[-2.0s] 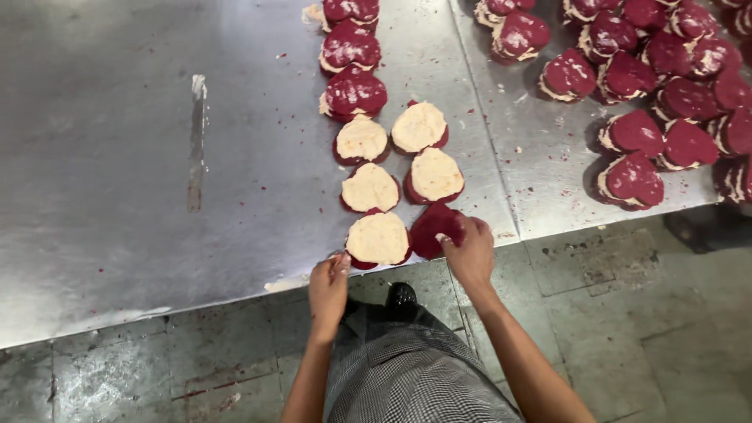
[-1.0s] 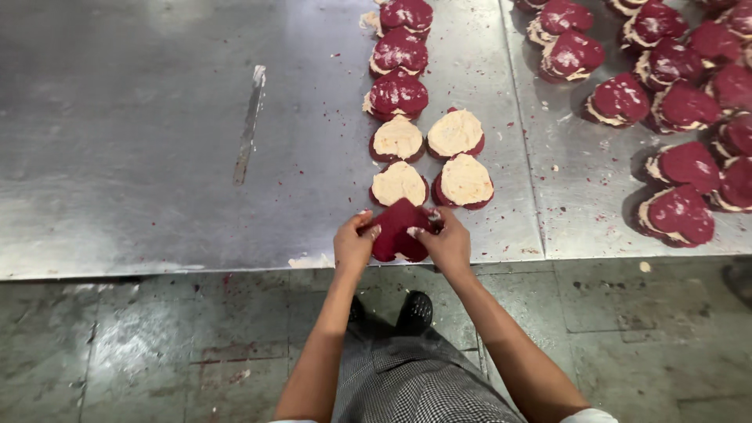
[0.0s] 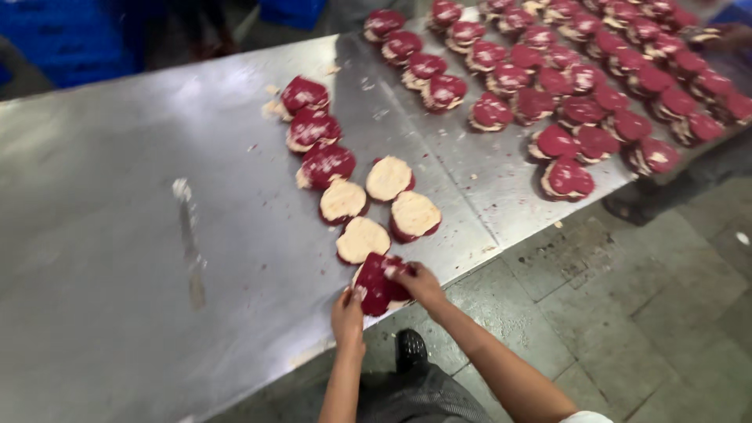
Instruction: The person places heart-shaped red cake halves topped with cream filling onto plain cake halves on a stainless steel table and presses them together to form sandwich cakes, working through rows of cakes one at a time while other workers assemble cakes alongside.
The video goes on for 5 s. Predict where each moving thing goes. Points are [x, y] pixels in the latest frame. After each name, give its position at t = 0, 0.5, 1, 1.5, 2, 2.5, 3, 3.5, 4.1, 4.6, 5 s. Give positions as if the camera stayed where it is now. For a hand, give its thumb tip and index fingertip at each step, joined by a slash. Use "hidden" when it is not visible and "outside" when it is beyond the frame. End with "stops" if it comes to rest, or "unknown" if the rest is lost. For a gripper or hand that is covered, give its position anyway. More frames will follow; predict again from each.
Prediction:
plain red heart cake layer: [381, 283] [394, 301] [500, 176] [504, 148] stops
cream-topped red heart cake layer: [415, 215] [415, 215] [415, 215] [415, 215] [409, 221] [387, 213] [360, 241] [359, 246] hidden hidden hidden
plain red heart cake layer: hidden hidden hidden hidden hidden hidden [414, 222] [406, 229] [356, 236] stops
left hand: [358, 289]/[354, 286] [365, 299]/[358, 289] [357, 263]/[349, 254] [323, 288]/[313, 278] [325, 283]/[322, 278] [332, 259]/[343, 259] [338, 253]/[340, 260] [335, 262]/[327, 264] [327, 247]/[328, 250] [341, 249]/[331, 250] [343, 256]/[333, 256]
right hand: [393, 271]/[406, 262] [407, 298]/[405, 280] [506, 172]/[498, 168] [495, 158]/[495, 153] [413, 220]/[413, 215] [404, 213]/[398, 202] [373, 239]/[373, 229] [409, 229]/[418, 219] [364, 220]/[363, 218] [372, 236]/[379, 211] [370, 236]/[380, 211]

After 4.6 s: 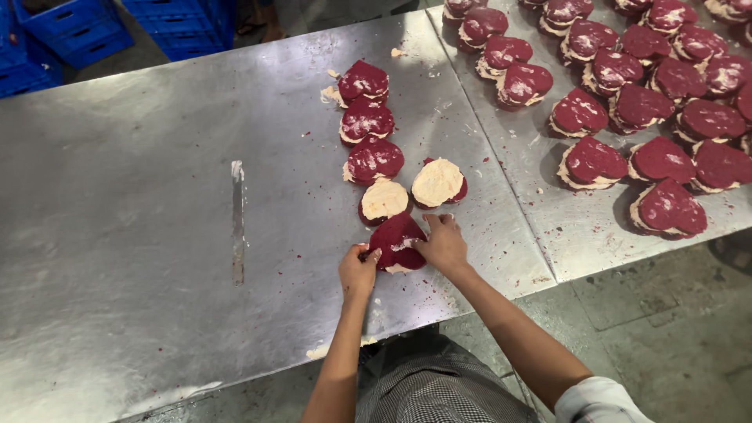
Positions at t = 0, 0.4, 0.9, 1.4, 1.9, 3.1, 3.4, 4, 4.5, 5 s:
plain red heart cake layer: [397, 242] [395, 240] [395, 243] [391, 245] [425, 247] [487, 227] [513, 158] [524, 131] stops
left hand: [379, 247]/[369, 246] [381, 253]/[371, 251] [380, 258]/[368, 255] [371, 246]/[369, 248] [359, 258]/[366, 255] [464, 238]/[442, 218] [401, 265]/[393, 253] [361, 286]/[360, 283] [365, 193]/[362, 199] [362, 214]/[364, 213]
right hand: [412, 240]/[424, 214] [409, 240]/[425, 214] [391, 270]/[392, 230] [403, 243]/[407, 241] [447, 244]/[430, 239] [492, 228]/[479, 224] [517, 148]/[510, 150] [466, 185]/[478, 183] [447, 186]/[461, 178] [454, 194]/[458, 182]

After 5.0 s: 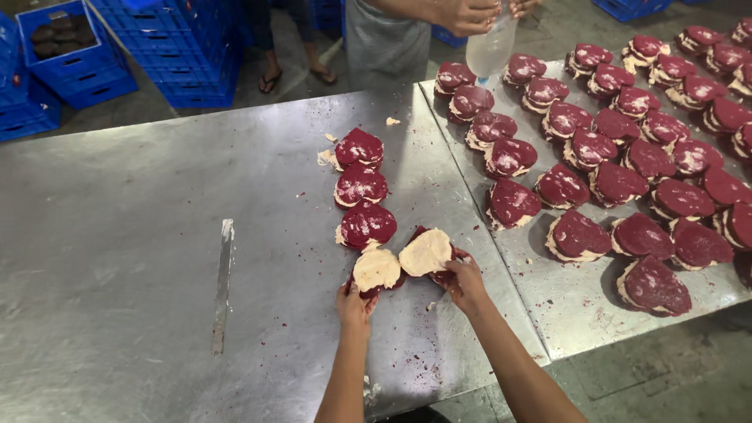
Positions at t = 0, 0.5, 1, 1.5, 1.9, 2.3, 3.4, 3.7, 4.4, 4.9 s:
cream-topped red heart cake layer: [427, 251] [375, 290] [362, 310] [358, 313] hidden hidden hidden hidden hidden hidden
cream-topped red heart cake layer: [377, 270] [356, 323] hidden hidden hidden hidden hidden hidden hidden hidden
plain red heart cake layer: hidden [428, 251] [428, 251] [410, 254] [350, 311] [359, 311] [357, 311] [361, 311] [421, 302] [450, 190]
left hand: [352, 275]/[354, 274] [329, 316]/[336, 322] [348, 329]/[339, 322] [319, 340]/[318, 335] [341, 330]/[337, 321] [351, 326]/[335, 327] [315, 331]/[330, 341] [323, 330]/[332, 332] [330, 346]/[338, 329] [294, 376]/[304, 359]
right hand: [445, 259]/[450, 246] [408, 292]/[402, 273] [396, 295]/[397, 279] [409, 258]/[418, 244] [359, 296]/[355, 275] [370, 298]/[374, 277] [358, 325]/[359, 289] [364, 293]/[368, 295] [427, 304]/[436, 294] [454, 198]/[476, 195]

